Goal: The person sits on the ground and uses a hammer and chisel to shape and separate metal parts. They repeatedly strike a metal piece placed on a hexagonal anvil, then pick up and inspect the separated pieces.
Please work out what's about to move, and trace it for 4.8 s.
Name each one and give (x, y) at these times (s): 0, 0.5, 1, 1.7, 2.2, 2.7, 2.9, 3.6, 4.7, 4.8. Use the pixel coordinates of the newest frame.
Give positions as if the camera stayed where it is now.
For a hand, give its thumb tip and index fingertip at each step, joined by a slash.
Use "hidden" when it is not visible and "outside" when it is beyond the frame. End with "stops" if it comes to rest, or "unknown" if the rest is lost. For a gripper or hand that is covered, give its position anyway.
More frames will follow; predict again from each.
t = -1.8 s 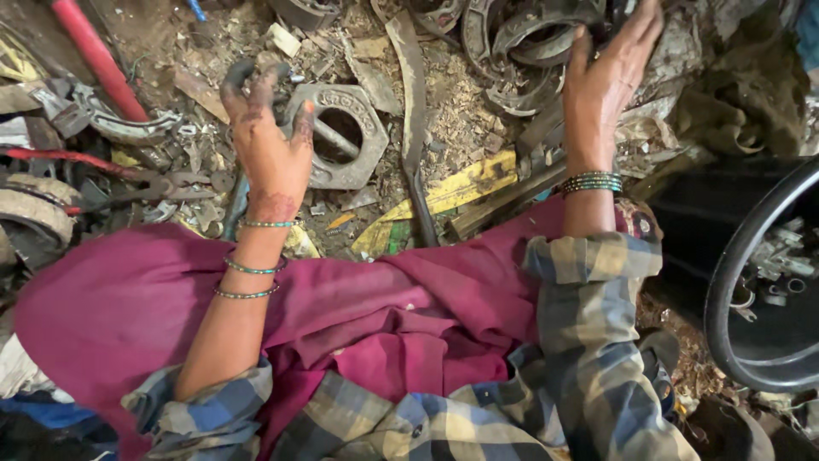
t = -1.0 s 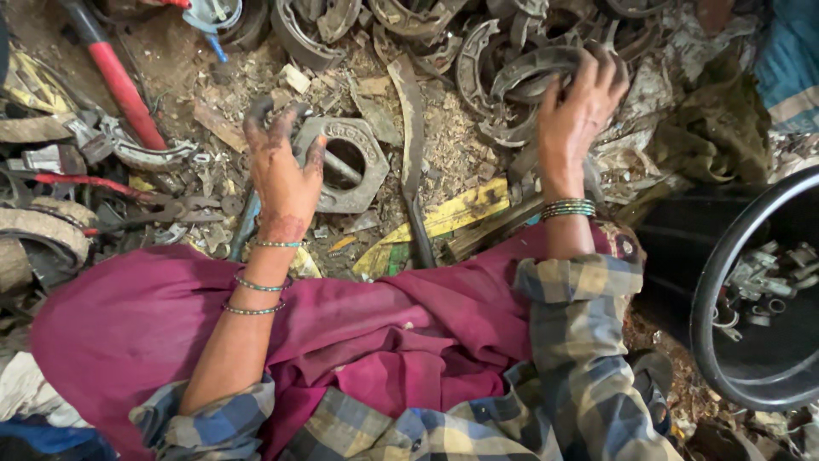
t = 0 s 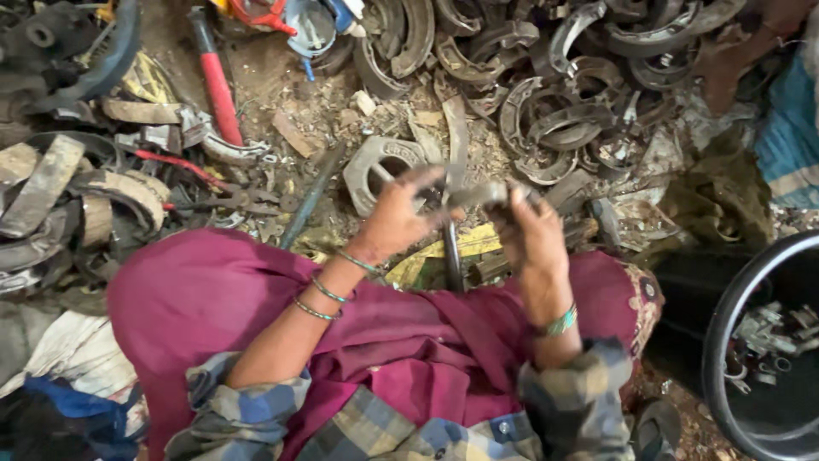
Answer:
small curved metal brake shoe: (480, 195) (456, 199) (455, 203) (462, 190) (465, 185) (451, 193) (426, 176) stops
wooden-handled hammer: (578, 230) (578, 230) (578, 230) (578, 230) (578, 230) (578, 230) (578, 230) (572, 250) (558, 263) (543, 281)
left hand: (462, 216)/(451, 171) (447, 199)/(443, 195) (450, 222)/(451, 197) (452, 210)/(446, 176) (452, 202)/(445, 170) (434, 210)/(437, 195) (418, 199)/(419, 184) (410, 203)/(407, 196) stops
right hand: (519, 192)/(509, 187) (480, 204)/(471, 194) (482, 198)/(476, 187) (481, 199)/(484, 177) (486, 197)/(491, 175) (466, 193)/(458, 182) (500, 190)/(502, 176) (578, 206)/(574, 197) (605, 215)/(598, 218) (582, 228)/(572, 229)

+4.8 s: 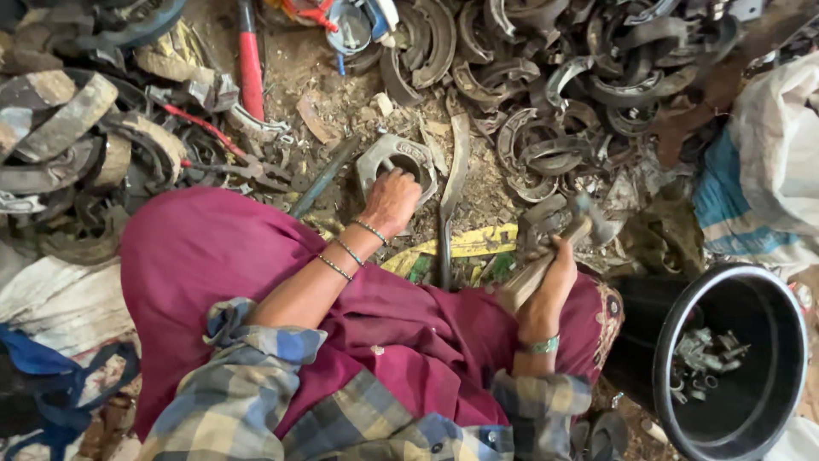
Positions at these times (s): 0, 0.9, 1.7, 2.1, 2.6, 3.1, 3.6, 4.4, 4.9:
wooden-handled hammer: (557, 250) (504, 211) (464, 221) (480, 219) (527, 213) (524, 224) (483, 228) (524, 222) (510, 235)
left hand: (410, 196)/(407, 199) (412, 197)/(407, 200) (410, 191)/(407, 194) (413, 203)/(407, 206) (412, 205)/(410, 206) (417, 203)/(412, 206) (410, 207)/(409, 208) (413, 202)/(410, 203) (419, 189)/(420, 180)
right hand: (560, 239)/(552, 240) (467, 251)/(509, 225) (448, 245)/(475, 216) (460, 248)/(490, 217) (484, 255)/(531, 227) (489, 271)/(530, 239) (466, 269)/(493, 240) (486, 263)/(529, 232) (501, 249)/(499, 250)

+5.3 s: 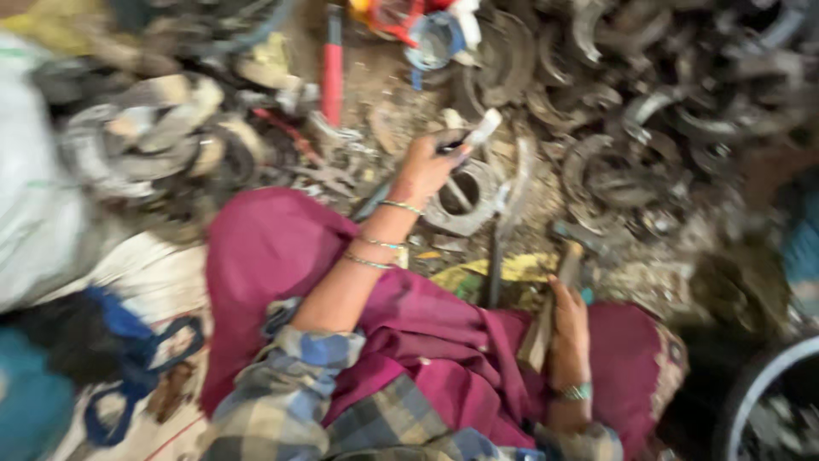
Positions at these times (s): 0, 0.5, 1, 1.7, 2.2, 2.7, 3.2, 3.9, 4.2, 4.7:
small curved metal brake shoe: (476, 133) (307, 112) hidden hidden hidden hidden hidden hidden hidden hidden
wooden-handled hammer: (566, 275) (551, 288) (572, 283) stops
dark curved brake shoe: hidden hidden hidden hidden (671, 225) (665, 223) (663, 223) (679, 226) (690, 237) (545, 230)
left hand: (468, 151)/(469, 141) (321, 81)/(293, 79) (475, 150)/(457, 128) (477, 176)/(463, 148) (479, 184)/(473, 156) (481, 187)/(476, 157) (479, 190)/(471, 162) (479, 195)/(473, 165) (481, 195)/(478, 165) (512, 242)/(537, 204)
right hand: (553, 279)/(547, 282) (544, 277)/(591, 256) (522, 209)/(529, 173) (645, 227)/(659, 211) (667, 244)/(677, 244) (646, 229)/(659, 234) (667, 218)/(676, 222) (661, 225)/(699, 228) (702, 230)/(728, 237) (571, 208)/(570, 199)

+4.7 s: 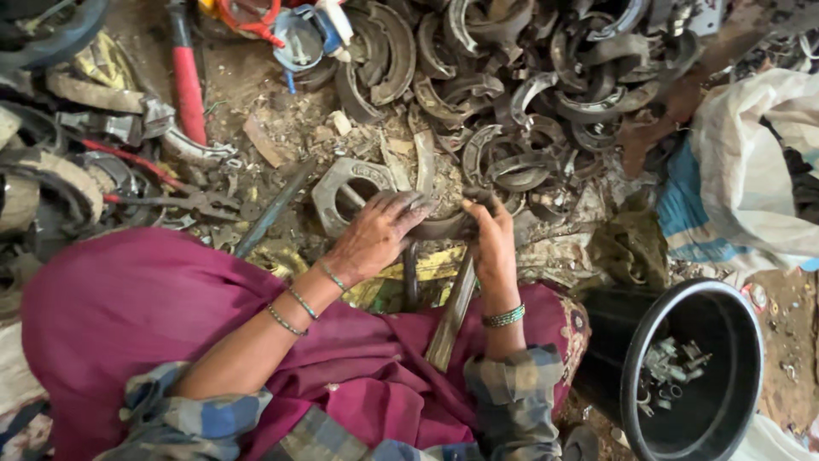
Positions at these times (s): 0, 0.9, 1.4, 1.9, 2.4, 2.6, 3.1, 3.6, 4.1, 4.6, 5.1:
wooden-handled hammer: (458, 301) (467, 277) (471, 280) (530, 268) (501, 243) (597, 257) (601, 248) (464, 234) (424, 279) (566, 253) (618, 281)
dark curved brake shoe: (448, 227) (399, 184) (391, 197) stops
left hand: (418, 244)/(435, 202) (401, 210)/(391, 180) (386, 226)/(379, 206) (379, 234)/(375, 226) (381, 231)/(379, 226) (379, 235)/(376, 229) (376, 235)/(374, 230) (378, 242)/(372, 233) (374, 233)/(375, 228) (379, 240)/(373, 229) (381, 238)/(376, 231)
right hand: (468, 201)/(466, 191) (481, 262)/(469, 261) (465, 260)/(461, 269) (477, 296)/(514, 271) (483, 275)/(500, 247) (543, 270)/(564, 239) (570, 297)/(575, 264) (461, 250)/(467, 246) (417, 277)/(432, 264) (500, 276)/(517, 261) (578, 319)/(588, 282)

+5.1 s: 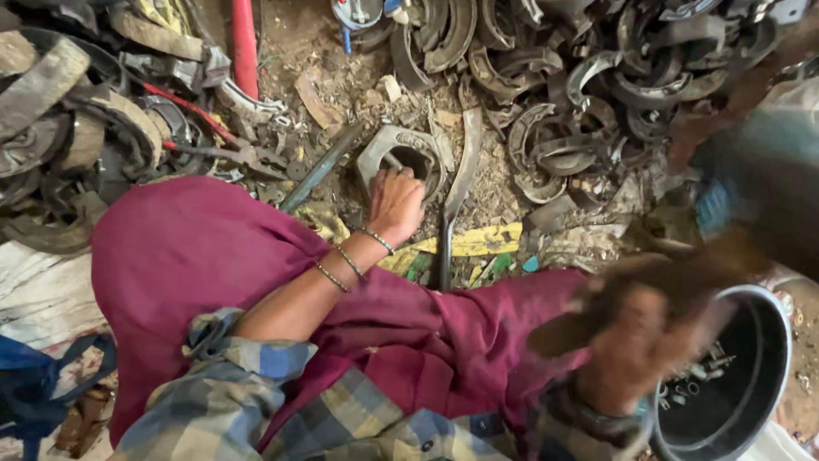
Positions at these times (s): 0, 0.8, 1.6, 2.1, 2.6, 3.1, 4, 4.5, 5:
wooden-handled hammer: (717, 256) (722, 285) (480, 235) (728, 325) (625, 236) (497, 237) (734, 289) (484, 238) (465, 226)
dark curved brake shoe: (435, 172) (433, 170) (435, 170) (436, 172) (439, 168) (434, 174) (435, 171) (435, 157) (435, 154)
left hand: (419, 208)/(415, 200) (411, 196)/(412, 197) (421, 208)/(417, 200) (409, 199)/(411, 199) (418, 201)/(415, 197) (412, 199)/(411, 197) (414, 199)/(415, 197) (416, 191)/(415, 193) (417, 182)/(416, 185)
right hand: (641, 299)/(652, 265) (601, 258)/(572, 241) (467, 247)/(476, 247) (645, 276)/(647, 247) (585, 277)/(585, 253) (483, 251)/(494, 249) (626, 300)/(630, 264) (478, 261)/(492, 262) (466, 244)/(474, 240)

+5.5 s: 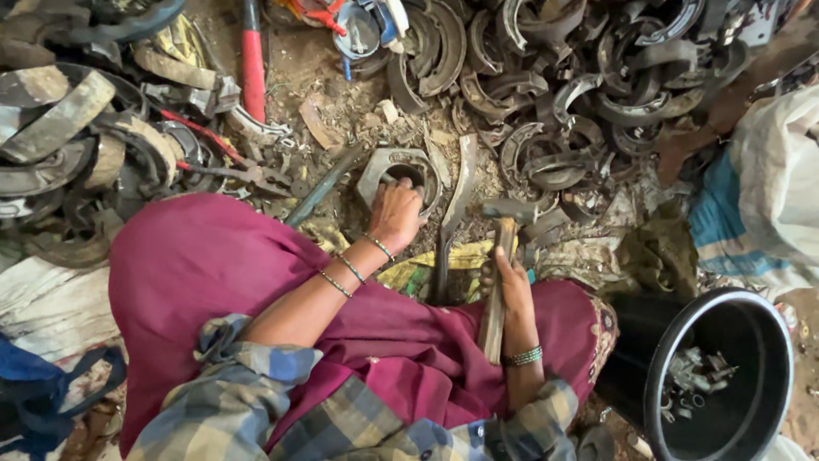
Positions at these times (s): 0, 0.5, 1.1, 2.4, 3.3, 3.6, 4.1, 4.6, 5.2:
wooden-handled hammer: (502, 262) (502, 268) (497, 271) (499, 267) (497, 261) (499, 256) (500, 258) (520, 244) (498, 220)
dark curved brake shoe: (430, 188) (419, 183) (410, 191) (411, 188) (419, 194) (418, 194) (425, 186) (431, 188) (416, 176)
left hand: (423, 221)/(417, 201) (435, 186)/(423, 187) (412, 180)/(392, 157) (419, 224)/(421, 156) (421, 223)/(407, 194) (420, 217)/(398, 197) (413, 205)/(404, 202) (416, 207)/(413, 215) (418, 206)/(417, 213)
right hand: (501, 250)/(492, 258) (503, 253)/(495, 259) (499, 254)/(491, 259) (501, 250)/(494, 255) (496, 243)/(483, 256) (499, 241)/(487, 245) (499, 242)/(490, 252) (494, 269)/(510, 249) (480, 255)/(495, 235)

